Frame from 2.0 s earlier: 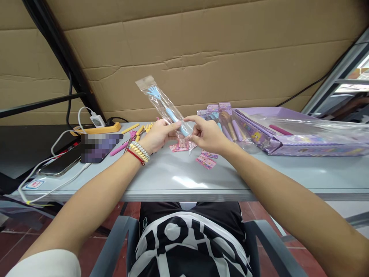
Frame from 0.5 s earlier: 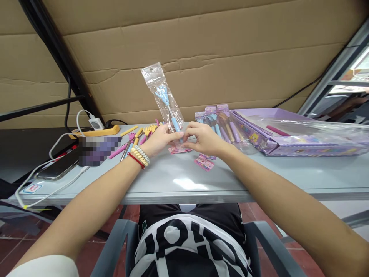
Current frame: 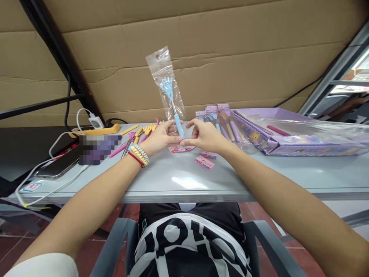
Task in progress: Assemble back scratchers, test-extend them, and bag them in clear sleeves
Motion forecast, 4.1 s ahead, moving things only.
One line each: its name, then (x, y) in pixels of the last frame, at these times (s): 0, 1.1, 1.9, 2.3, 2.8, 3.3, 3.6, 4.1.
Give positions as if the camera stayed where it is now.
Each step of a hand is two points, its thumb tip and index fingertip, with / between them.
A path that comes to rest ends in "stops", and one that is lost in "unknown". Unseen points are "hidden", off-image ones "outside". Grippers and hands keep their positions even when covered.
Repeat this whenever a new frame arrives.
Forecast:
blue back scratcher in clear sleeve: (171, 98) (200, 109) (192, 108) (187, 110) (188, 116) (190, 118) (192, 120) (191, 127)
pink label card: (208, 155) (208, 155) (208, 155) (208, 155) (206, 153) (204, 151) (202, 147) (212, 111)
left hand: (186, 140)/(185, 124) (185, 144)/(190, 132) (183, 151)/(187, 140) (179, 146)/(181, 138) (179, 148)/(179, 141) (180, 149)/(181, 141) (180, 150)/(181, 143) (181, 152)/(182, 146)

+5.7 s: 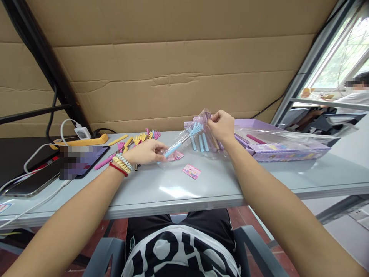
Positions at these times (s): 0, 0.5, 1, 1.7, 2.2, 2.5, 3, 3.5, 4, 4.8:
pink label card: (206, 118) (209, 118) (209, 120) (208, 121) (209, 121) (207, 121) (203, 121) stops
left hand: (169, 161)/(174, 156) (163, 158)/(166, 155) (161, 156)/(164, 152) (161, 156)/(164, 151) (162, 156)/(164, 152) (162, 156)/(164, 152) (162, 156)/(164, 151) (162, 155)/(165, 151) (162, 155)/(164, 150) (163, 159)/(167, 156)
right hand: (210, 122)/(213, 123) (210, 121)/(213, 117) (211, 122)/(208, 123) (210, 125)/(209, 123) (212, 123)/(210, 122) (208, 125)/(212, 123) (205, 124)/(206, 121) (211, 128)/(205, 123) (207, 129)/(205, 124) (206, 124)/(205, 120)

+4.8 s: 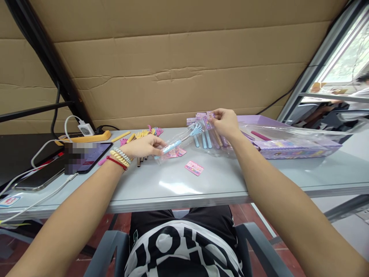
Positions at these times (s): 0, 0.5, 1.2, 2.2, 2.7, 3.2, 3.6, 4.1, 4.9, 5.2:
blue back scratcher in clear sleeve: (185, 138) (183, 129) (179, 118) (169, 120) (211, 119) (220, 126) (221, 127) (219, 124) (222, 129) (222, 129)
pink label card: (206, 120) (202, 99) (183, 86) (153, 95) (206, 106) (214, 110) (212, 111) stops
left hand: (166, 155)/(170, 153) (167, 157)/(170, 154) (178, 149)/(176, 146) (174, 155)/(181, 144) (173, 148)/(174, 143) (174, 150)/(175, 148) (174, 151)/(175, 149) (173, 151)/(175, 149) (173, 152)/(175, 142) (173, 156)/(177, 147)
right hand: (210, 120)/(208, 116) (210, 110)/(219, 99) (176, 156)/(176, 156) (177, 150)/(189, 150) (211, 127)/(213, 132) (221, 137)/(224, 136) (226, 135)/(226, 132) (220, 130)/(220, 127) (181, 154)/(180, 156) (183, 157)/(181, 158)

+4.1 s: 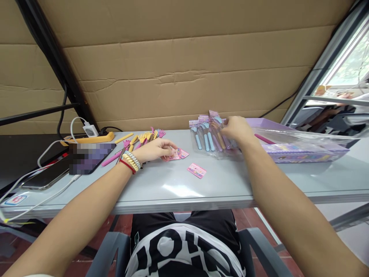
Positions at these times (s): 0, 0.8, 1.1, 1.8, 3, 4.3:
left hand: (176, 153)/(177, 151) (176, 154)/(177, 144) (176, 158)/(179, 149) (178, 161)/(179, 153) (176, 145)/(172, 151) (160, 145)/(159, 147)
right hand: (223, 132)/(223, 130) (184, 156)/(182, 158) (185, 159)/(184, 160) (184, 154)/(179, 151) (183, 144)/(184, 143) (198, 134)/(196, 133)

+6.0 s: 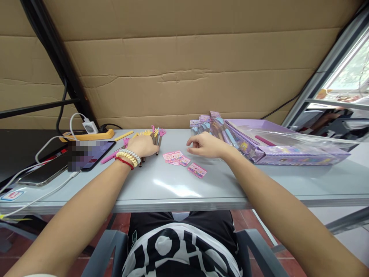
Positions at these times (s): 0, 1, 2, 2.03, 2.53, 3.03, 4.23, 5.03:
metal scratcher shaft with yellow claw: (156, 137) (162, 132) (191, 139) (192, 139) (189, 144) (191, 147) (195, 137) (194, 133)
yellow scratcher handle: hidden hidden hidden hidden (134, 139) (136, 139) (163, 144) (163, 141)
left hand: (157, 149)/(150, 151) (160, 141)/(155, 148) (171, 150)/(166, 154) (169, 148)/(165, 153) (135, 147)/(130, 151) (139, 151)/(132, 150) (169, 148)/(163, 151) (171, 141)/(166, 146)
right hand: (189, 150)/(188, 150) (190, 149)/(184, 142) (187, 141)/(190, 141) (187, 141)/(191, 141) (186, 142)/(192, 145) (184, 146)/(193, 149) (188, 135)/(195, 139) (190, 133)/(195, 139)

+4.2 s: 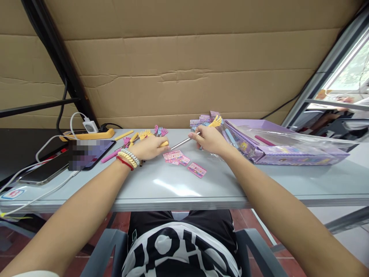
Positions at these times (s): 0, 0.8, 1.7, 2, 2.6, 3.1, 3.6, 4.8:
metal scratcher shaft with yellow claw: (195, 136) (194, 133) (194, 137) (193, 137) (195, 129) (191, 128) (183, 137) (188, 139)
yellow scratcher handle: (163, 144) (163, 141) (164, 145) (164, 145) (166, 141) (156, 138) (148, 135) (161, 140)
left hand: (169, 147)/(163, 150) (171, 141)/(166, 146) (171, 146)/(165, 150) (170, 147)/(164, 149) (172, 142)/(166, 147) (163, 139)/(156, 143) (145, 139)/(142, 138) (164, 142)/(157, 145)
right hand: (188, 134)/(195, 139) (190, 133)/(195, 138) (189, 138)/(194, 142) (188, 138)/(192, 142) (193, 124)/(200, 116) (204, 118)/(213, 116) (189, 137)/(195, 139) (188, 139)/(200, 143)

